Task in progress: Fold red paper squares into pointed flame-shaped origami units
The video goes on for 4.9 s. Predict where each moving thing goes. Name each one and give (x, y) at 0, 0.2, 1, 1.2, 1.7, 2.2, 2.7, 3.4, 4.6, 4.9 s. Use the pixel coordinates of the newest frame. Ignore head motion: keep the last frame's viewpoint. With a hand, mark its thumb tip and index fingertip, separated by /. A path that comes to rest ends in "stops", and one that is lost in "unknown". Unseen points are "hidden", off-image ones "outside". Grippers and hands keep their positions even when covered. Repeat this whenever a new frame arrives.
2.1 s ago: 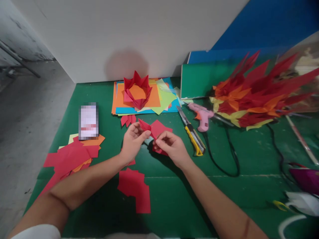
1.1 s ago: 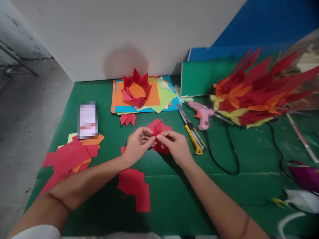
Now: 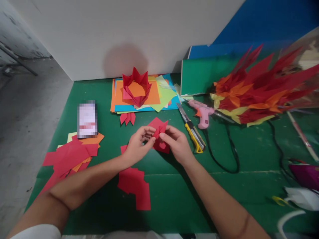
small folded red paper petal: (160, 131) (160, 133) (161, 135) (160, 135) (158, 136) (157, 137) (155, 136) (155, 139) (156, 143) (152, 143)
left hand: (155, 138)/(155, 132) (156, 137)/(156, 133) (158, 137)/(157, 135) (157, 137)/(157, 134) (156, 137)/(156, 136) (155, 137)/(155, 136) (154, 131)/(150, 128) (154, 130)/(152, 135) (156, 132)/(147, 138) (153, 129)/(145, 137)
right hand: (159, 134)/(159, 133) (158, 135)/(159, 133) (160, 134)/(162, 132) (160, 134)/(161, 130) (160, 134)/(160, 134) (158, 135)/(159, 135) (158, 134)/(159, 135) (156, 137)/(157, 141) (155, 138)/(156, 142) (154, 140)/(156, 145)

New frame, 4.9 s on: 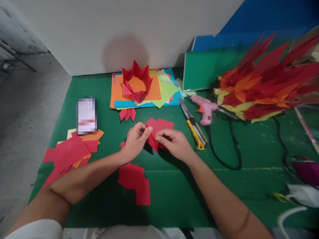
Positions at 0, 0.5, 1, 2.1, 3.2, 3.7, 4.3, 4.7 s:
small folded red paper petal: (153, 139) (151, 140) (155, 140) (159, 135) (143, 112) (136, 116) stops
left hand: (154, 126)/(146, 134) (155, 127)/(145, 125) (154, 130)/(155, 127) (155, 130)/(157, 130) (159, 147)/(156, 155) (161, 148)/(158, 157) stops
right hand: (154, 137)/(156, 142) (153, 138)/(156, 142) (150, 141)/(156, 140) (156, 135)/(158, 138) (146, 114)/(145, 116) (135, 121)/(135, 113) (141, 120)/(134, 117) (140, 122)/(134, 118)

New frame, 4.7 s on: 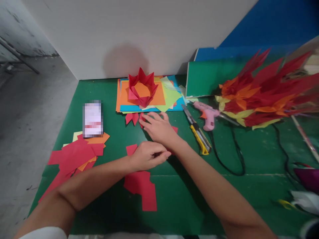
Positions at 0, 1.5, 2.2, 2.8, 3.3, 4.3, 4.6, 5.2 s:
red paper sheet: hidden (165, 135) (166, 136) (166, 133) (168, 137) (170, 136) (172, 136) (174, 137)
left hand: (171, 153)/(164, 161) (160, 135)/(161, 141) (161, 132)/(155, 126) (160, 133)/(163, 132) (166, 140)/(166, 141) (164, 138)/(164, 138) (166, 141)/(167, 135) (164, 139)/(167, 135)
right hand: (145, 126)/(139, 122) (165, 139)/(164, 126) (174, 134)/(176, 124) (171, 138)/(171, 137) (170, 138)/(174, 137) (166, 140)/(166, 135) (170, 137)/(169, 136) (171, 136)/(170, 135)

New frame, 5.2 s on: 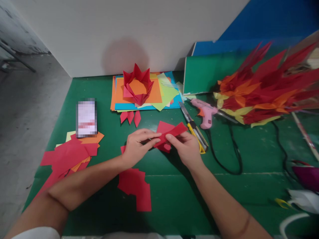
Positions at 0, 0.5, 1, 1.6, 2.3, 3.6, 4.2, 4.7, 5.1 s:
red paper sheet: (168, 136) (166, 136) (165, 137) (163, 141) (161, 141) (148, 125) (165, 127) (167, 127) (167, 130)
left hand: (159, 139)/(162, 134) (158, 139)/(162, 137) (157, 138)/(165, 140) (156, 141)/(168, 141) (159, 140)/(164, 132) (150, 126)/(150, 116) (158, 134)/(154, 125) (165, 140)/(157, 138) (164, 140)/(156, 138)
right hand: (166, 135)/(166, 134) (163, 137)/(162, 135) (167, 131)/(169, 138) (183, 124)/(179, 129) (163, 136)/(166, 146) (156, 149)/(157, 154) (164, 136)/(171, 134) (162, 138)/(170, 133) (166, 138)/(160, 135)

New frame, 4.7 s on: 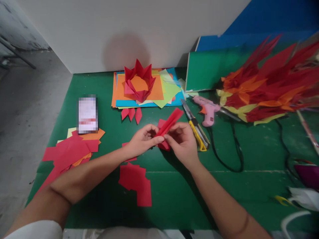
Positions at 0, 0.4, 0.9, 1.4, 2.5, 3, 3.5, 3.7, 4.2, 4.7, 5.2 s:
red paper sheet: (169, 124) (169, 126) (168, 126) (169, 125) (169, 125) (169, 125) (173, 124) (172, 126) (163, 128) (163, 129) (161, 133)
left hand: (166, 137)/(158, 134) (165, 137)/(157, 135) (160, 127)/(151, 127) (163, 133)/(158, 126) (160, 134)/(155, 130) (160, 133)/(155, 130) (160, 134)/(156, 124) (160, 134)/(155, 125) (158, 132)/(152, 129) (159, 132)/(154, 127) (160, 133)/(158, 131)
right hand: (164, 135)/(172, 129) (167, 135)/(161, 132) (159, 139)/(158, 136) (165, 133)/(167, 135) (162, 135)/(165, 138) (160, 136)/(159, 134) (164, 134)/(162, 131) (165, 134)/(162, 131) (163, 135)/(159, 131) (164, 134)/(160, 132) (163, 135)/(161, 134)

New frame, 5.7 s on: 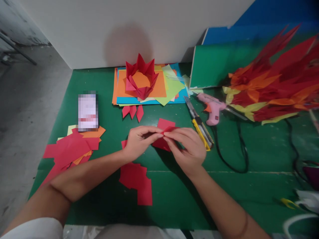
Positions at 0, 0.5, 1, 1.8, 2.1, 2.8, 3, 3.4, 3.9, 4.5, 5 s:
red paper sheet: (164, 134) (164, 134) (165, 135) (167, 141) (168, 143) (167, 139) (166, 139) (165, 148) (162, 149) stops
left hand: (164, 133)/(163, 132) (164, 135)/(164, 134) (164, 136)/(164, 135) (166, 134)/(159, 135) (166, 135)/(160, 136) (160, 125)/(155, 127) (162, 132)/(159, 122) (159, 143)/(163, 137) (151, 141)/(154, 144) (153, 143)/(154, 142) (153, 142)/(153, 142)
right hand: (166, 136)/(163, 135) (166, 136)/(163, 136) (166, 135)/(167, 137) (167, 135)/(168, 137) (165, 136)/(166, 138) (174, 128)/(171, 129) (167, 132)/(167, 129) (161, 137)/(162, 125) (160, 137)/(155, 128) (160, 135)/(155, 128) (160, 137)/(156, 137)

